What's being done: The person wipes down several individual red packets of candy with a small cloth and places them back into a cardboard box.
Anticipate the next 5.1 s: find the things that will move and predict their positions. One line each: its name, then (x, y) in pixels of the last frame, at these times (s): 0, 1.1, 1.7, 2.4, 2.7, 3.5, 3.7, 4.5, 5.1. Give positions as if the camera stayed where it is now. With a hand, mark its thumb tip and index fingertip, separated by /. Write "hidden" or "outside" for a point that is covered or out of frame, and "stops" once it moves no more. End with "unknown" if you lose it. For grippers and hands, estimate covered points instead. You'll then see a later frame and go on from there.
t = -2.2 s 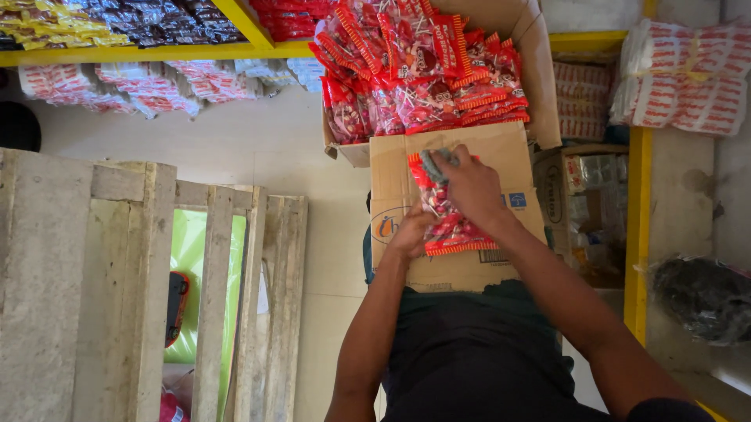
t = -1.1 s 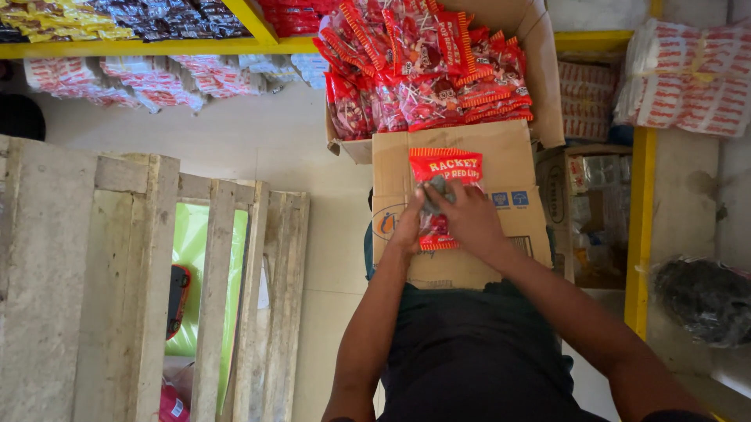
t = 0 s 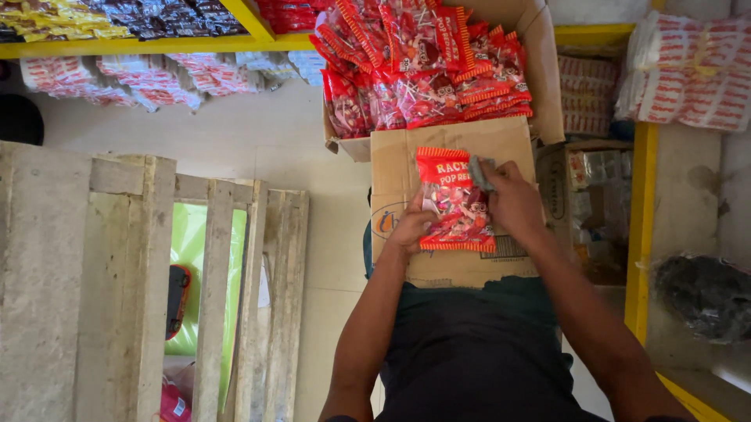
red lollipop candy packet: (454, 199) (450, 204) (444, 210) (454, 214) (454, 212) (454, 212) (456, 214) (452, 214) (459, 213)
small grey-green cloth: (481, 172) (476, 204) (435, 184) (435, 174) (464, 158) (458, 168) (424, 190) (436, 182) (408, 196)
left hand: (435, 221)/(432, 184) (429, 207)/(424, 177) (420, 197)/(424, 186) (433, 211)/(432, 190) (434, 211)/(433, 189) (436, 210)/(436, 189) (434, 216)/(433, 195) (440, 213)/(438, 191) (435, 220)/(436, 194)
right hand: (495, 198)/(480, 169) (498, 222)/(478, 191) (451, 208)/(436, 180) (454, 184)/(432, 174) (479, 186)/(463, 157) (473, 196)/(451, 173) (445, 216)/(418, 194) (452, 205)/(432, 185) (434, 221)/(406, 201)

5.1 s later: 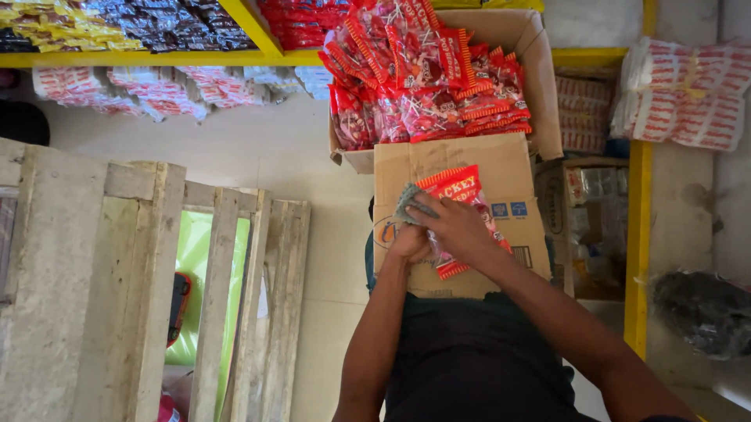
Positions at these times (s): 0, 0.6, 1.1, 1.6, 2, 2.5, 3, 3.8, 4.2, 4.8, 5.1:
red lollipop candy packet: (459, 222) (455, 222) (441, 210) (442, 208) (447, 209) (441, 207) (439, 206) (450, 212) (447, 212) (443, 210) (439, 210)
small grey-green cloth: (410, 204) (470, 168) (436, 218) (421, 216) (417, 208) (443, 244) (464, 248) (419, 217) (430, 231) (450, 255) (462, 205)
left hand: (436, 229)/(436, 203) (435, 220)/(433, 199) (404, 194)/(428, 192) (399, 195)/(424, 191) (392, 197)/(421, 193) (401, 194)/(427, 190) (396, 192)/(425, 189) (398, 196)/(425, 193) (397, 191)/(427, 191) (394, 193)/(427, 189) (390, 191)/(425, 186)
right hand: (435, 229)/(407, 210) (486, 191)/(467, 168) (460, 247)/(432, 224) (444, 239)/(414, 218) (434, 238)/(410, 215) (468, 273)/(442, 256) (490, 258)/(461, 242) (434, 241)/(415, 219) (449, 258)/(425, 233) (481, 285)/(447, 257) (466, 219)/(451, 184)

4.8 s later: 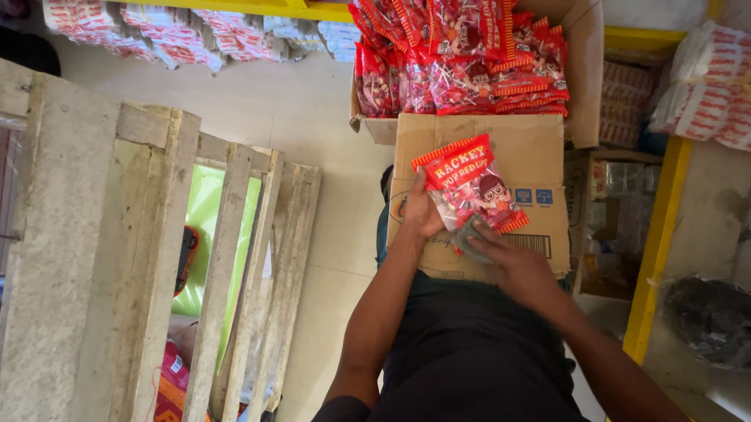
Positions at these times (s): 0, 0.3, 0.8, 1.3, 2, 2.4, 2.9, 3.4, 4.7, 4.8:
small grey-green cloth: (472, 238) (496, 186) (450, 157) (456, 192) (513, 203) (479, 149) (477, 204) (518, 169) (536, 194) (534, 162)
right hand: (500, 271)/(468, 239) (498, 202)/(487, 162) (459, 190)/(446, 160) (480, 226)/(453, 195) (537, 214)/(518, 189) (490, 194)/(472, 158) (500, 246)/(473, 218) (563, 191)/(531, 151) (575, 214)/(542, 176) (574, 194)/(546, 145)

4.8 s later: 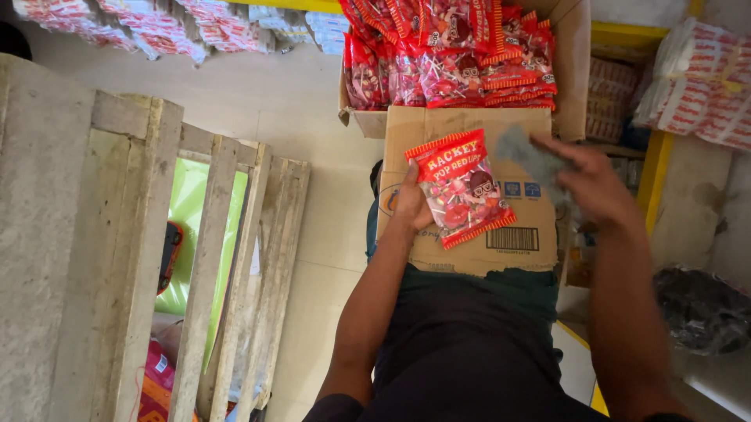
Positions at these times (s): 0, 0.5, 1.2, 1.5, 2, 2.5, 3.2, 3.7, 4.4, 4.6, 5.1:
small grey-green cloth: (528, 157) (471, 162) (491, 204) (517, 179) (424, 169) (442, 224) (429, 158) (448, 202) (455, 172) (440, 160) (466, 217)
right hand: (567, 189)/(540, 140) (495, 204)/(471, 168) (519, 244)/(496, 204) (532, 211)/(527, 155) (437, 208)/(424, 174) (466, 260)/(444, 234) (461, 183)/(433, 151) (475, 239)/(448, 205) (477, 193)/(455, 153) (469, 187)/(443, 157) (496, 250)/(470, 219)

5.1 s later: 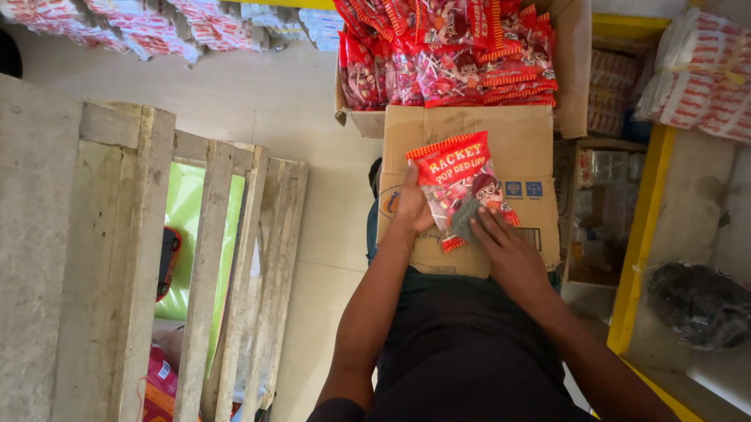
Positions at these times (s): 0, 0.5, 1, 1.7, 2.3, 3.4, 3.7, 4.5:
small grey-green cloth: (466, 218) (474, 169) (464, 169) (493, 177) (480, 184) (474, 155) (492, 196) (448, 178)
right hand: (497, 251)/(470, 221) (503, 185)/(479, 154) (488, 213)/(465, 172) (519, 177)/(492, 161) (504, 218)/(480, 186) (501, 191)/(475, 158) (518, 229)/(494, 198) (468, 221)/(446, 187)

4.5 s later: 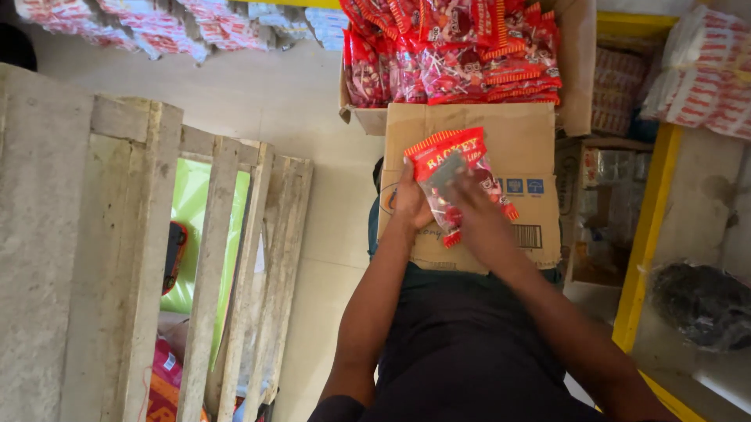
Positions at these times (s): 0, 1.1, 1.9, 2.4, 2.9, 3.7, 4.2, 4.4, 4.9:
small grey-green cloth: (446, 175) (413, 157) (485, 173) (485, 214) (460, 235) (473, 142) (463, 199) (462, 185) (468, 134)
left hand: (406, 156)/(443, 157) (389, 151)/(436, 146) (424, 168)/(444, 170) (420, 168)/(442, 170) stops
right hand: (467, 218)/(444, 184) (432, 182)/(414, 164) (509, 209)/(484, 177) (500, 251)/(483, 219) (494, 266)/(468, 249) (492, 172)/(472, 141) (484, 229)/(461, 209) (481, 213)/(461, 192) (491, 168)/(469, 137)

